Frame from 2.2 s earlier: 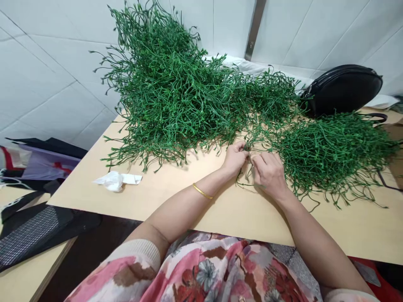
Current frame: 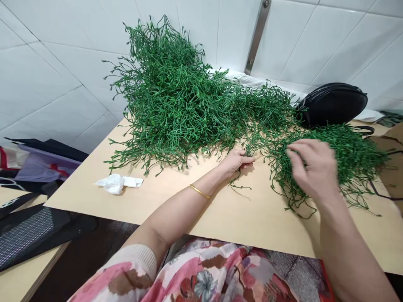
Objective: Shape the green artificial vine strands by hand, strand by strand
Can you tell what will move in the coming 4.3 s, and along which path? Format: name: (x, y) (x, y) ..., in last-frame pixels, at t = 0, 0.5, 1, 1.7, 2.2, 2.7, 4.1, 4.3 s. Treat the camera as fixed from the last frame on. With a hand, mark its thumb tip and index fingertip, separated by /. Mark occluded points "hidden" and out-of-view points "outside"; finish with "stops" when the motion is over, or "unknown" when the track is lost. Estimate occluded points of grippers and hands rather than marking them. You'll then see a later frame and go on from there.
small bunch of green vine strands: (238, 174) (236, 171) (234, 174) (234, 176) (234, 177) (232, 179) (232, 178) (233, 182)
green vine strand: hidden (256, 158) (260, 162) (253, 163) (254, 163) (257, 169) (254, 168) (254, 167)
right hand: (289, 154)/(288, 149) (262, 158)/(258, 158) (270, 154)/(263, 156) (256, 162)/(251, 161) (259, 161)/(253, 161) (255, 163)/(253, 164) stops

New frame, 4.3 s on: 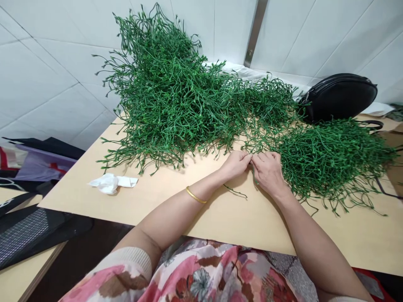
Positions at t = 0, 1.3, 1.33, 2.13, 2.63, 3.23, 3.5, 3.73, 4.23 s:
small bunch of green vine strands: (230, 181) (232, 179) (232, 179) (235, 176) (236, 178) (240, 180) (239, 176) (232, 175) (237, 174)
green vine strand: (253, 166) (260, 164) (260, 164) (275, 167) (254, 163) (259, 162) (276, 177) (278, 184) (272, 179)
left hand: (253, 155)/(250, 167) (256, 149)/(249, 161) (257, 150)/(248, 161) (255, 152)/(247, 159) (256, 156)/(249, 160) (257, 158)/(256, 163) (253, 149)/(246, 155) (254, 154)/(245, 158) (244, 141)/(242, 150)
right hand: (252, 162)/(251, 166) (256, 159)/(254, 167) (256, 159)/(254, 167) (295, 147)/(287, 155) (256, 153)/(252, 158) (258, 156)/(258, 167) (277, 162)/(273, 174) (268, 163)/(268, 170) (261, 165)/(267, 165)

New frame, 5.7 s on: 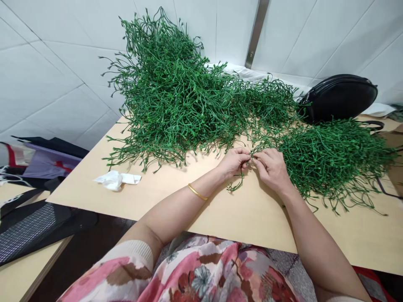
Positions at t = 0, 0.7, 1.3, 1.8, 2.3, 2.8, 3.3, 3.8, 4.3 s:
green vine strand: (252, 158) (249, 163) (250, 156) (250, 156) (270, 167) (253, 156) (251, 160) (256, 159) (255, 160)
right hand: (255, 160)/(253, 159) (251, 161)/(249, 163) (249, 160)/(247, 163) (251, 162)/(250, 168) (273, 151)/(271, 157) (255, 159)/(248, 152) (253, 158)/(251, 162) stops

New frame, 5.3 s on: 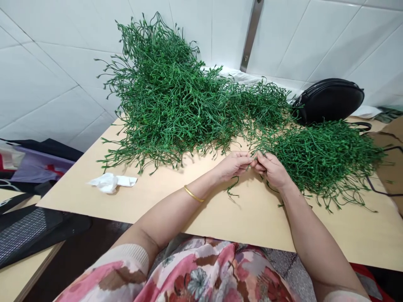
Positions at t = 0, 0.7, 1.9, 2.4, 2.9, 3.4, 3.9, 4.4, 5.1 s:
small bunch of green vine strands: (235, 183) (237, 180) (234, 185) (227, 183) (228, 186) (231, 184) (231, 179) (227, 182) (224, 183)
green vine strand: (258, 164) (270, 170) hidden hidden hidden hidden hidden hidden hidden
green vine strand: hidden hidden (255, 158) (252, 158) (251, 159) (250, 161) (251, 157) (251, 161) (248, 164)
left hand: (259, 161)/(252, 166) (253, 156)/(248, 161) (253, 160)/(252, 164) (248, 158)/(248, 161) (245, 161)/(248, 157) (248, 158)/(244, 157) (246, 153)/(240, 154) (249, 158)/(243, 159) (248, 159)/(242, 160)
right hand: (258, 153)/(253, 166) (281, 153)/(279, 166) (258, 157)/(257, 147) (256, 158)/(254, 153) (256, 160)/(249, 153) (254, 160)/(251, 158) (258, 157)/(254, 156) (254, 159)/(250, 155) (253, 162)/(246, 157)

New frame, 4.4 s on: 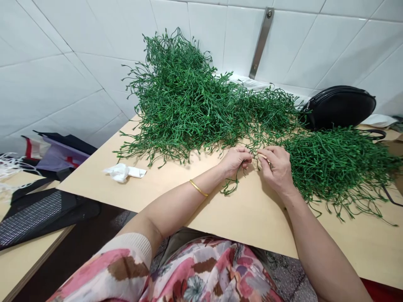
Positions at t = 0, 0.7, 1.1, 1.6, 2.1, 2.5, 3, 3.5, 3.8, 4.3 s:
small bunch of green vine strands: (232, 180) (229, 181) (230, 182) (233, 184) (227, 183) (226, 185) (227, 183) (223, 184) (235, 183) (234, 186)
green vine strand: (257, 160) (254, 163) (255, 161) (253, 161) (254, 165) (254, 168) (254, 164) (254, 167) (266, 167) (252, 165)
left hand: (255, 158)/(249, 157) (254, 159)/(248, 159) (257, 160)/(249, 161) (254, 158)/(250, 157) (256, 163)/(249, 164) (255, 164)/(251, 164) (254, 162)/(248, 163) (262, 159)/(250, 165) (263, 156)/(254, 162) (258, 153)/(250, 160)
right hand: (260, 158)/(256, 154) (259, 162)/(252, 157) (258, 163)/(256, 163) (257, 161)/(254, 160) (258, 159)/(256, 165) (255, 161)/(257, 169) (255, 160)/(258, 170) (256, 161)/(255, 168) (275, 147)/(274, 156) (254, 159)/(253, 157)

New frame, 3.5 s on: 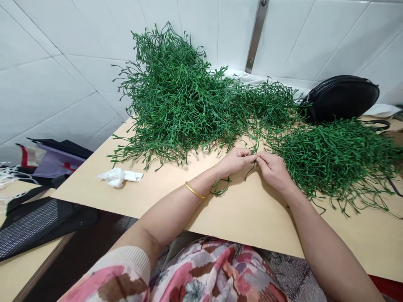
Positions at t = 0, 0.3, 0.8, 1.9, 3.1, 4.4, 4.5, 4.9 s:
small bunch of green vine strands: (223, 184) (235, 183) (234, 185) (235, 185) (233, 183) (236, 187) stops
green vine strand: (254, 164) (267, 164) (252, 163) (253, 164) (275, 162) hidden hidden hidden
left hand: (262, 156)/(250, 163) (262, 153)/(253, 160) (257, 151)/(249, 158) (255, 151)/(256, 155) (248, 148)/(244, 152) (256, 161)/(251, 158) stops
right hand: (256, 158)/(255, 166) (276, 143)/(274, 152) (253, 156)/(252, 155) (253, 158)/(251, 164) (283, 146)/(296, 138) (258, 157)/(256, 157) stops

